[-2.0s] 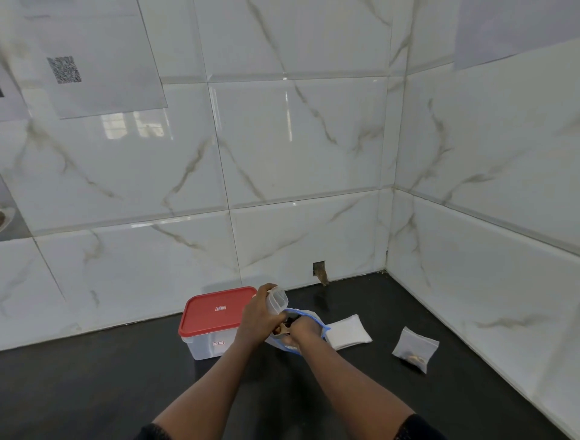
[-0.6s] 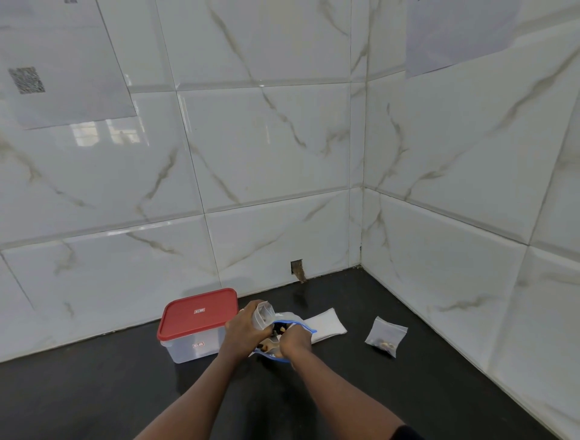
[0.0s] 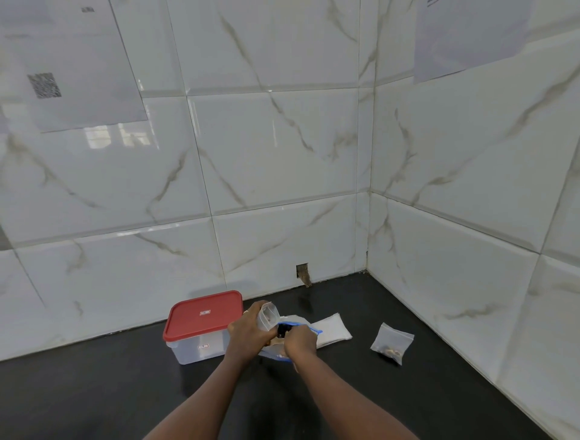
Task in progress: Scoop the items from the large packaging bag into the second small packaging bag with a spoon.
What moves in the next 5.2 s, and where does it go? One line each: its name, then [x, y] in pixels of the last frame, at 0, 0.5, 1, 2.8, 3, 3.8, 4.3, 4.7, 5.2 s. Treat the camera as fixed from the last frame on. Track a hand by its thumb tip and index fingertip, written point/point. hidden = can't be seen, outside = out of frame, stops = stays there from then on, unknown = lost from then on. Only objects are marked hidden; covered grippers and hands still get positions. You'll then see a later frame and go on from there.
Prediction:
large clear bag with blue zipper: [285, 338] [286, 329] [289, 333] [287, 335] [286, 337] [279, 336] [278, 333] [280, 329] [281, 326]
wooden spoon: [278, 342] [299, 322] [291, 291] hidden [283, 340] [274, 334] [268, 330] [271, 331] [290, 322]
small clear zip bag: [268, 317] [264, 305] [267, 309] [270, 310] [270, 310] [264, 306] [263, 301] [266, 301] [266, 298]
left hand: [281, 324]/[270, 304] [279, 314]/[266, 295] [282, 319]/[270, 299] [280, 319]/[274, 304] [280, 319]/[273, 303] [274, 315]/[269, 298] [271, 311]/[265, 296] [274, 310]/[267, 293] [275, 306]/[266, 289]
right hand: [295, 332]/[292, 331] [318, 309]/[310, 311] [310, 278]/[306, 281] [286, 327]/[285, 327] [287, 326]/[287, 324] unknown

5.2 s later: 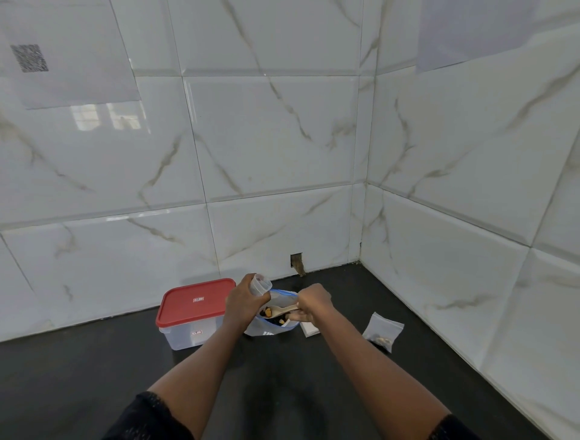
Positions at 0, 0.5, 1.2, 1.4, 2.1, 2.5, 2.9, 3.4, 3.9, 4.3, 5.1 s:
large clear bag with blue zipper: [275, 314] [281, 315] [284, 320] [283, 319] [278, 321] [278, 317] [278, 319] [275, 320] [275, 323] [274, 323] [271, 326]
wooden spoon: [284, 309] [306, 294] [275, 281] [282, 275] hidden hidden hidden [264, 323] hidden hidden [260, 328]
small clear zip bag: [260, 286] [260, 287] [260, 295] [260, 293] [263, 294] [263, 295] [261, 297] [258, 297] [256, 300] [256, 298] [250, 301]
left hand: [269, 294]/[261, 277] [274, 295]/[260, 279] [278, 304]/[261, 285] [276, 302]/[262, 286] [277, 302]/[264, 289] [274, 305]/[265, 289] [271, 304]/[262, 290] [269, 303]/[258, 288] [266, 308]/[258, 292] [267, 309]/[258, 292] [262, 311]/[254, 294]
right hand: [296, 305]/[293, 305] [331, 284]/[319, 288] [297, 275]/[282, 269] [301, 263]/[289, 263] [288, 323]/[287, 317] [272, 319]/[276, 309] [272, 316]/[275, 307] [267, 327]/[269, 319] [270, 326]/[272, 313] [266, 332]/[272, 320] [266, 318]/[272, 319]

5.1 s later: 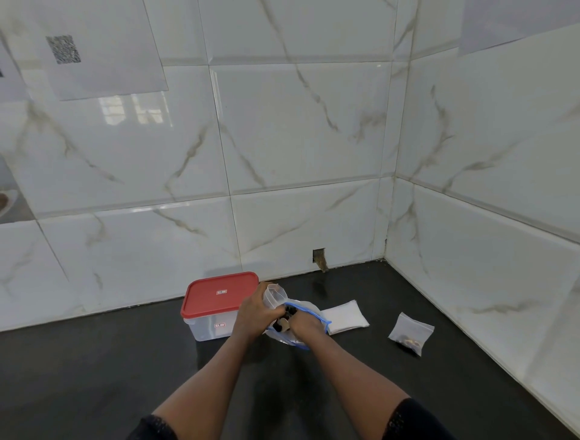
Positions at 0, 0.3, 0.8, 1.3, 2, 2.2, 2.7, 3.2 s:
large clear bag with blue zipper: [295, 323] [295, 323] [295, 322] [298, 319] [301, 311] [304, 311] [305, 317] [307, 321]
wooden spoon: [284, 324] [282, 327] [283, 324] [290, 325] [315, 301] [323, 293] [297, 281] [292, 283]
small clear zip bag: [275, 297] [273, 296] [272, 295] [277, 293] [280, 283] [281, 284] [278, 293] [279, 297]
left hand: [287, 307]/[278, 289] [286, 307]/[277, 289] [286, 304]/[275, 287] [292, 302]/[280, 290] [292, 292]/[281, 279] [295, 292]/[283, 281] [298, 299]/[282, 286] [296, 303]/[280, 292]
right hand: [290, 314]/[295, 315] [281, 314]/[283, 318] [284, 311]/[283, 314] [304, 315]/[295, 311] [340, 291]/[329, 291] [350, 279]/[339, 278] [309, 261]/[306, 264] [311, 264]/[299, 266]

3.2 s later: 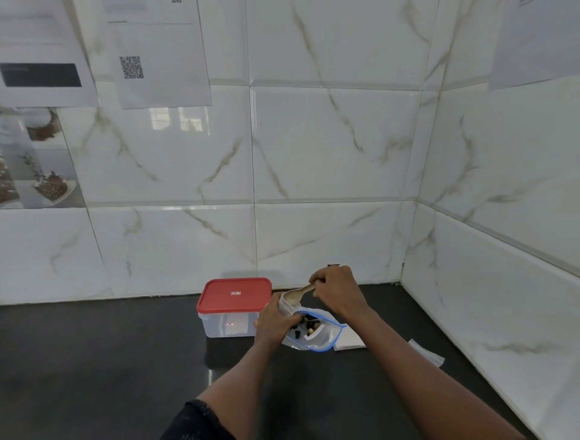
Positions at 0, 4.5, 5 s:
large clear bag with blue zipper: [313, 331] [296, 322] [297, 320]
wooden spoon: [302, 291] [293, 325] [291, 320]
small clear zip bag: [289, 304] [284, 293] [285, 290]
left hand: [305, 312]/[291, 299] [291, 303]/[287, 289] [297, 300]/[290, 285]
right hand: [321, 276]/[311, 277] [297, 316]/[298, 317] [288, 308]/[290, 312]

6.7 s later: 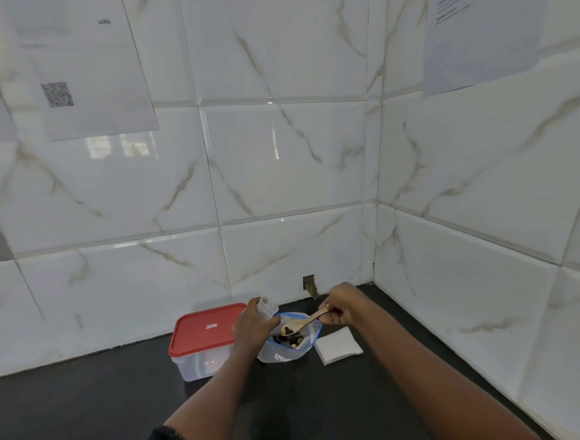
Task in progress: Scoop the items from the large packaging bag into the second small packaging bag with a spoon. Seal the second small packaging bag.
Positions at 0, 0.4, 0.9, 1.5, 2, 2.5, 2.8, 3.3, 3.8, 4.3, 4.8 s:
large clear bag with blue zipper: [288, 338] [292, 342] [296, 344] [298, 348] [298, 361] stops
wooden spoon: [305, 321] [295, 294] [285, 303] [306, 348] [305, 371] [331, 382] stops
small clear zip bag: [267, 308] [268, 315] [272, 319] [280, 322] [295, 326] [343, 323] [358, 328] [384, 334] [387, 337] [378, 342] [382, 341]
left hand: [280, 316]/[266, 303] [285, 323]/[270, 308] [288, 325]/[274, 310] [296, 332]/[282, 317] [317, 335]/[291, 310] [331, 299]/[336, 301] [343, 306]/[347, 307] [370, 309]/[371, 314] [374, 314]/[378, 316] [374, 322]/[376, 322] [369, 322]/[371, 322]
right hand: [335, 305]/[323, 311] [316, 286]/[311, 284] [305, 296]/[292, 288] [320, 329]/[319, 331] [320, 391]/[324, 386] [354, 305]/[351, 305] [376, 315]/[374, 316] [402, 324]/[397, 321] [394, 323]/[390, 318] [378, 326]/[379, 323] [398, 327]/[397, 325]

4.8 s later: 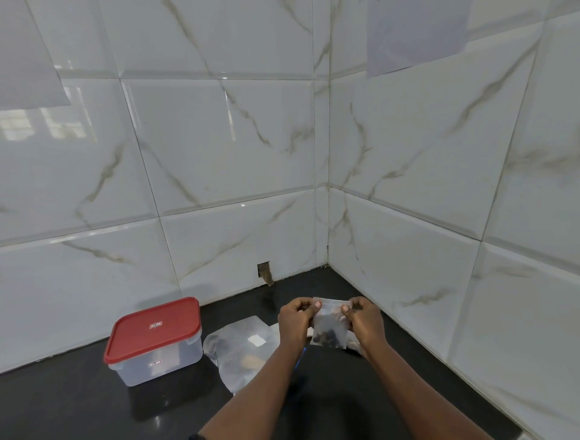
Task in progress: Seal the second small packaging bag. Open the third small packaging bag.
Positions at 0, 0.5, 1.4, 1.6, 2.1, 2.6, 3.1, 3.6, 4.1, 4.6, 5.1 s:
small clear zip bag: [330, 323] [338, 324] [350, 341] stops
small clear zip bag: [288, 327] [288, 327] [288, 327] [288, 327] [295, 321] [288, 301] [263, 317] [251, 321] [251, 321] [246, 324] [245, 316]
left hand: [318, 306]/[319, 305] [324, 303]/[329, 303] [333, 309]/[333, 308] [309, 305]/[312, 296] [278, 314]/[280, 308] [291, 297]/[292, 315] [269, 310]/[271, 322] [261, 314]/[260, 326] [251, 310]/[253, 319] [248, 312]/[249, 323] [246, 313]/[249, 321]
right hand: [345, 308]/[343, 306] [357, 319]/[355, 318] [369, 323]/[369, 317] [341, 317]/[336, 314] [311, 323]/[312, 320] [294, 310]/[297, 314] [267, 336]/[271, 332] [261, 331]/[264, 317] [261, 318]/[261, 313] [260, 318]/[256, 315] [249, 321]/[249, 315]

